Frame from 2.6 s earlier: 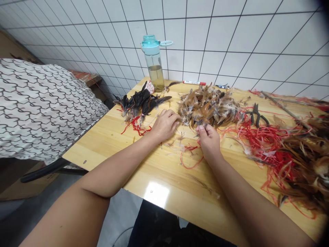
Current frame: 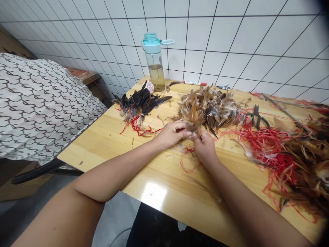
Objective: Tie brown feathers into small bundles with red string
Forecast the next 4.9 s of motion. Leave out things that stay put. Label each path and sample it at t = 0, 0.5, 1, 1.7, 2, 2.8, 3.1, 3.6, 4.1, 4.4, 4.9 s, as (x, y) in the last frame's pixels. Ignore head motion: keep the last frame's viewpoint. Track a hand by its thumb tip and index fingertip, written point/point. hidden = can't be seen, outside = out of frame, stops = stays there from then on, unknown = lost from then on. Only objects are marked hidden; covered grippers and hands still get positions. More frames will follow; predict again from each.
small bunch of brown feathers: (193, 117) (190, 120) (185, 116) (190, 117) (190, 118) (187, 117) (188, 120) (188, 121) (187, 121) (189, 119) (198, 114)
left hand: (192, 134)/(192, 135) (193, 136)/(190, 134) (188, 125)/(185, 128) (190, 128)/(187, 131) (190, 129)/(188, 131) (191, 128)/(186, 128) (193, 133)/(190, 130) (193, 137)/(191, 133) (193, 137)/(192, 129) (195, 135)/(191, 133) (176, 120)/(178, 116)
right hand: (193, 133)/(191, 137) (188, 134)/(188, 142) (186, 135)/(184, 137) (186, 134)/(185, 139) (187, 133)/(187, 139) (188, 133)/(187, 134) (186, 135)/(185, 135) (186, 137)/(185, 141) (186, 135)/(188, 142) (188, 134)/(187, 139) (199, 127)/(199, 132)

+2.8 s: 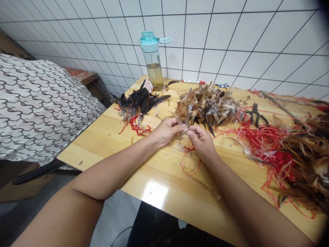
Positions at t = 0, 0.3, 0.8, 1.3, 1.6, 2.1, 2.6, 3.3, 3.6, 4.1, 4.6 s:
small bunch of brown feathers: (186, 115) (186, 118) (186, 119) (186, 120) (188, 117) (196, 112) (201, 111) stops
left hand: (189, 126)/(184, 127) (192, 131)/(189, 129) (191, 135)/(190, 132) (192, 136)/(191, 127) (193, 134)/(190, 131) (174, 118)/(177, 115) (174, 121)/(175, 117) (178, 124)/(181, 120) (174, 119)/(179, 117) (175, 122)/(180, 117) (167, 104)/(166, 114)
right hand: (186, 131)/(186, 132) (185, 133)/(184, 133) (185, 136)/(184, 139) (185, 134)/(187, 140) (187, 132)/(186, 137) (197, 125)/(197, 131) (199, 124)/(202, 128) (198, 125)/(201, 129) (198, 125)/(200, 130) stops

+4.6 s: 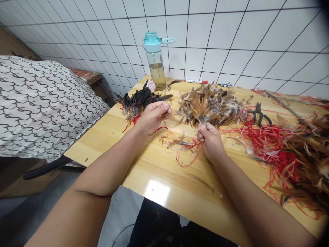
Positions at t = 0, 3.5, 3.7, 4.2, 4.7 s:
small bunch of brown feathers: (202, 112) (192, 117) (191, 117) (188, 118) (187, 119)
left hand: (169, 103)/(168, 113) (182, 134)/(184, 136) (180, 130)/(182, 133) (181, 129)/(181, 131) (182, 128)/(181, 130)
right hand: (199, 124)/(200, 130) (193, 129)/(192, 134) (193, 129)/(190, 134) (190, 131)/(187, 135) (189, 133)/(185, 137)

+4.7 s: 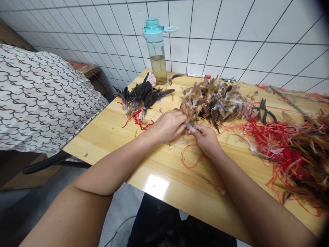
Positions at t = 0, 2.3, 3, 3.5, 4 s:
small bunch of brown feathers: (190, 115) (197, 109) stops
left hand: (185, 124)/(183, 126) (190, 120)/(187, 117) (191, 123)/(189, 119) stops

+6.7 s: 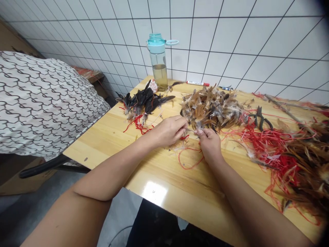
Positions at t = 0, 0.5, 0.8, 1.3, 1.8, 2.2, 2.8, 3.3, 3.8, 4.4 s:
small bunch of brown feathers: (198, 117) (194, 116) (192, 117) (193, 117) (198, 116) (194, 118) (195, 118) (194, 120) (192, 118) (191, 121)
left hand: (183, 128)/(185, 131) (183, 127)/(184, 130) (184, 127)/(183, 130) (191, 132)/(188, 131) (188, 125)/(188, 125) (192, 134)/(189, 134) (193, 132)/(190, 132) (199, 136)/(195, 132) (194, 134)/(193, 129) (198, 134)/(195, 130)
right hand: (199, 130)/(194, 133) (195, 132)/(191, 136) (193, 132)/(189, 136) (190, 132)/(193, 138) (194, 129)/(196, 135) (193, 133)/(191, 138) (193, 134)/(192, 139) (195, 138)/(190, 140) (191, 134)/(189, 137) (194, 134)/(194, 140)

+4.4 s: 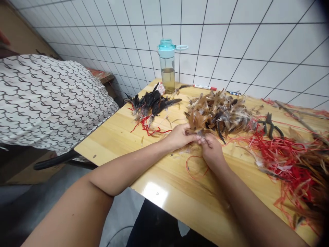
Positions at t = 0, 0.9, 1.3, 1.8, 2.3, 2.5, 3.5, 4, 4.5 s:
small bunch of brown feathers: (197, 125) (205, 120) (205, 120) (203, 120) (198, 124) (199, 123) (206, 122) (188, 144) (198, 123)
left hand: (204, 139)/(201, 134) (164, 119)/(160, 119) (172, 118)/(173, 119) (186, 136)/(186, 138) (186, 134)/(186, 135) (186, 134)/(186, 135) (193, 139)/(191, 142) (197, 137)/(194, 141) (192, 133)/(188, 136)
right hand: (200, 138)/(200, 144) (205, 134)/(204, 141) (204, 134)/(203, 141) (202, 135)/(200, 141) (199, 136)/(200, 144) (200, 136)/(200, 144) (208, 136)/(204, 141) (196, 146)/(190, 146) (202, 135)/(201, 143)

